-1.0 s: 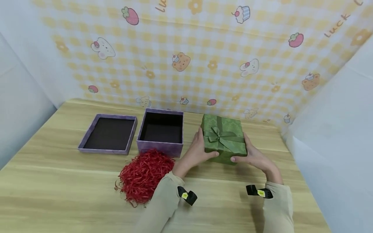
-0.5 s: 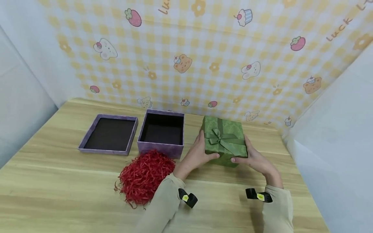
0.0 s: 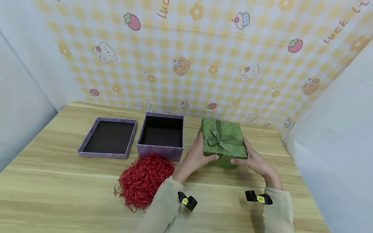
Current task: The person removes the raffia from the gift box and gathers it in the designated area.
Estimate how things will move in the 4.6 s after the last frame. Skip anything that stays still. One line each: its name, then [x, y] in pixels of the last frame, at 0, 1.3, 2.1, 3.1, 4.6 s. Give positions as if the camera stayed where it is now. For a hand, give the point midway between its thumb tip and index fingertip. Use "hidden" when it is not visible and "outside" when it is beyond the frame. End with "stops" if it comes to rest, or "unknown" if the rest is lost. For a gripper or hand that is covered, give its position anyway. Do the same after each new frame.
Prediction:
green gift box lid with bow: [223, 138] [226, 134] [229, 131] [233, 131] [243, 139]
left hand: [207, 143] [210, 138] [213, 135] [213, 135] [221, 141]
right hand: [235, 145] [237, 143] [241, 140] [249, 138] [263, 145]

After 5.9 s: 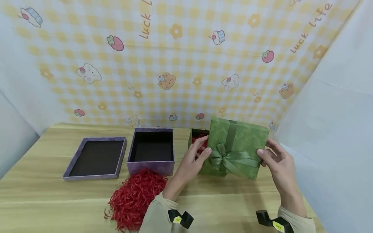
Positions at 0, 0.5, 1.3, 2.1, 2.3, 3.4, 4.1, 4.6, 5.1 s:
green gift box lid with bow: [237, 148] [231, 148] [217, 159] [218, 148] [216, 146] [246, 147] [253, 151] [247, 156] [245, 157]
left hand: [208, 142] [197, 135] [197, 142] [191, 139] [193, 139] [199, 147] unknown
right hand: [260, 145] [261, 158] [246, 170] [246, 146] [242, 147] [274, 150] [275, 154] [266, 159] [264, 158]

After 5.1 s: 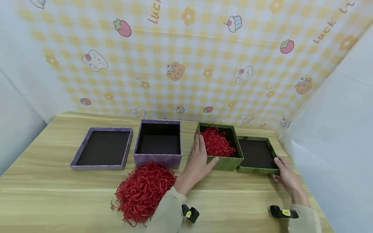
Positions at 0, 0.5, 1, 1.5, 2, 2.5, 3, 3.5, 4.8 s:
right hand: [275, 156] [271, 154] [268, 155] [273, 156] [262, 144] [237, 147] unknown

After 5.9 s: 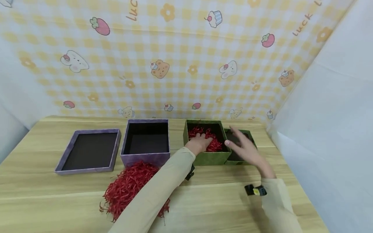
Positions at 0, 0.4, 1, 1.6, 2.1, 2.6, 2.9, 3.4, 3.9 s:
bunch of red raffia: [206, 140] [207, 140] [206, 141] [207, 143] [210, 140] [213, 142] [213, 145] [219, 175] [217, 199]
left hand: [207, 144] [207, 143] [207, 144] [205, 144] [212, 141] [214, 140] [216, 143] [224, 179] [223, 202]
right hand: [226, 133] [218, 127] [218, 129] stops

